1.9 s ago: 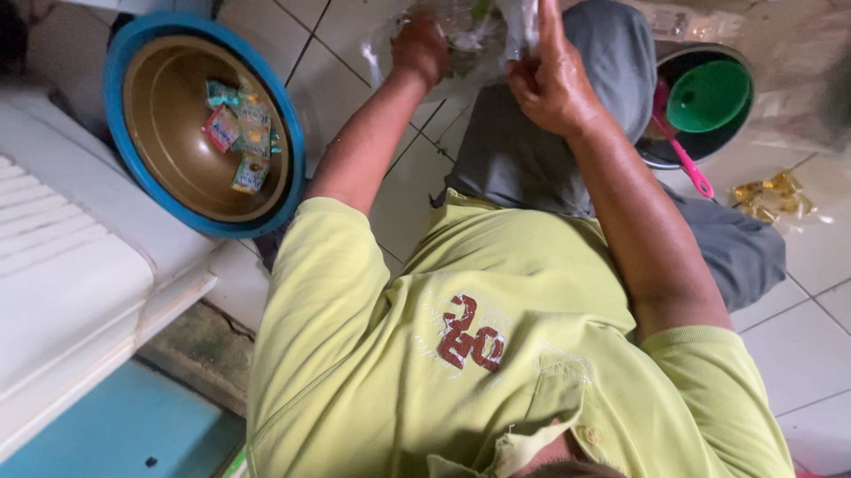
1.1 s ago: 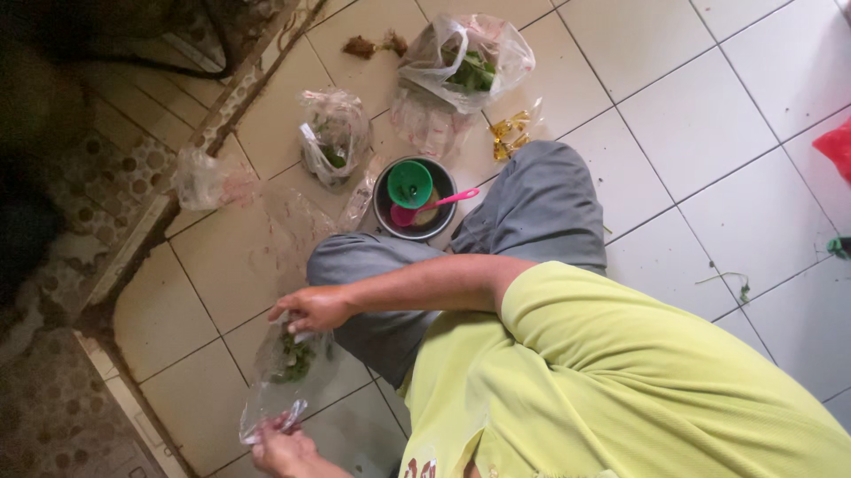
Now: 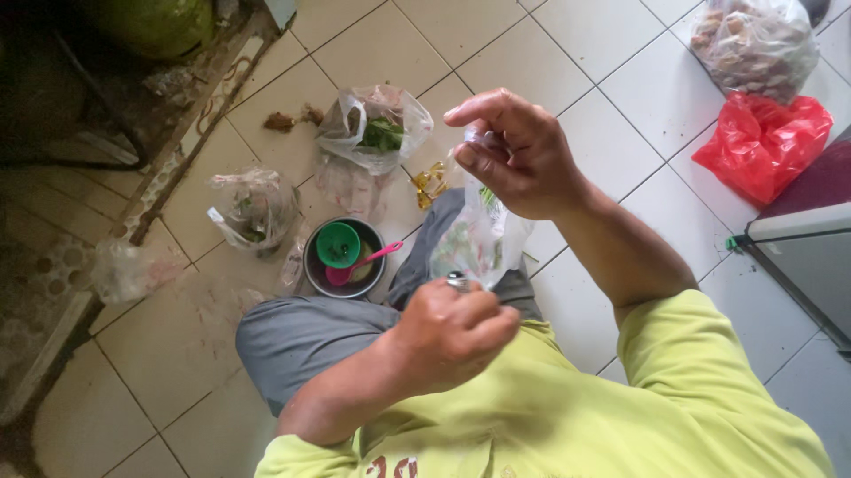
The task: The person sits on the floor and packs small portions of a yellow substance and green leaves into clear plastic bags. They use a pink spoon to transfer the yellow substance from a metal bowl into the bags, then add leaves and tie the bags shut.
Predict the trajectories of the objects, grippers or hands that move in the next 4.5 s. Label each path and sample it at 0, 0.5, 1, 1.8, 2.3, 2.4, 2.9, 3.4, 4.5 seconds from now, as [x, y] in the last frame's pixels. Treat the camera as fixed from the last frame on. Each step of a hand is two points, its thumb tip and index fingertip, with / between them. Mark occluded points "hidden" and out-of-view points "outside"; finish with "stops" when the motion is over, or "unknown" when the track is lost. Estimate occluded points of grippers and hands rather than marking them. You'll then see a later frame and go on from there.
clear plastic bag of celery stalks and leaves: [479, 242] [471, 208] [474, 212] [472, 219] [487, 237] [485, 238] [481, 234] [487, 241] [475, 233]
left hand: [501, 333]/[507, 319] [539, 269]/[539, 264] [508, 226]/[509, 223] [521, 257]/[527, 239] [476, 240]/[472, 243] [472, 239]/[465, 239] [518, 260]/[497, 269] [478, 263]/[461, 273] [520, 234]/[522, 219]
right hand: [459, 152]/[453, 123] [525, 221]/[498, 207] [524, 266]/[525, 255] [525, 264]/[524, 253] [556, 252]/[557, 248] [563, 250]/[563, 249] [535, 235]/[559, 229] [569, 215]/[569, 213] [525, 256]/[515, 257]

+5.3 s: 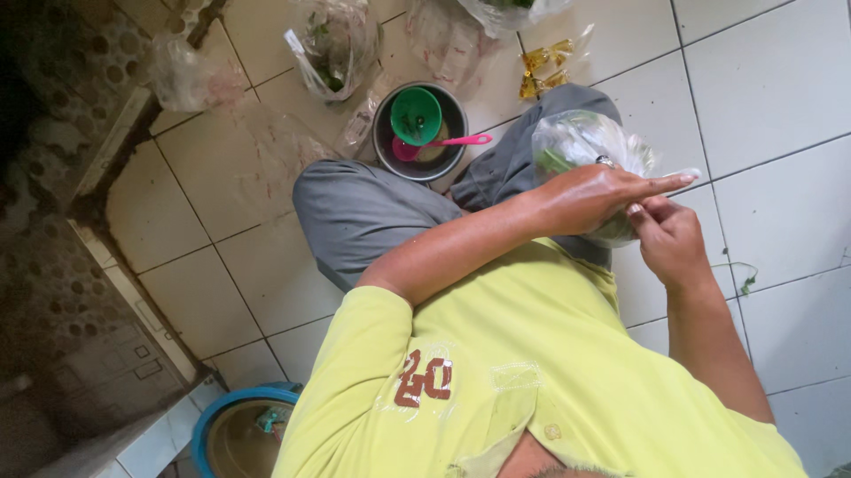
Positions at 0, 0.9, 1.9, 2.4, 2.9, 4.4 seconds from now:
clear plastic bag of celery stalks and leaves: [589, 162] [429, 208] [220, 266] stops
clear plastic bag with a few green leaves: [332, 46] [332, 46] [332, 46] [356, 66] [388, 93] [345, 200]
left hand: [628, 206]/[691, 176] [500, 174]/[483, 161] [276, 171]/[251, 172] unknown
right hand: [633, 207]/[626, 212] [633, 152]/[614, 156] [582, 76]/[572, 79] [579, 85]/[572, 86] [436, 14]/[456, 15] [412, 274]/[385, 265]

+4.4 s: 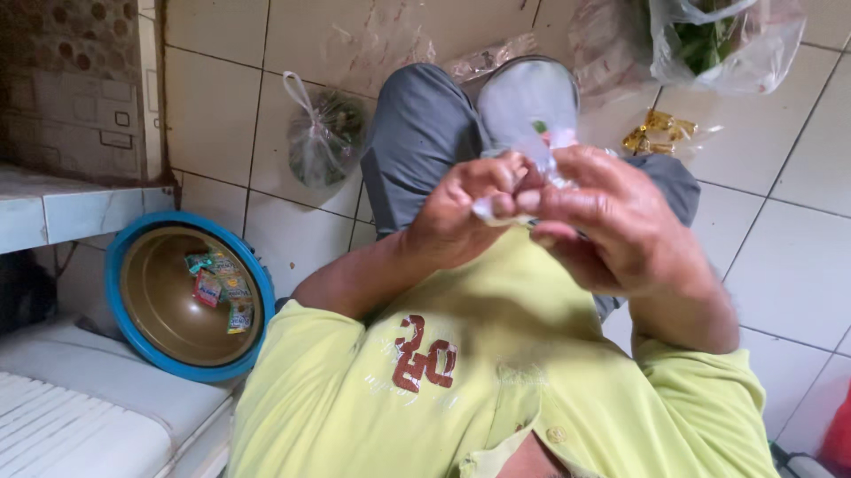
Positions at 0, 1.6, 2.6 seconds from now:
clear plastic bag with a few green leaves: [528, 113] [533, 11] [513, 17]
left hand: [505, 204]/[535, 189] outside outside
right hand: [534, 222]/[541, 195] [610, 2]/outside [603, 22]/[612, 47]

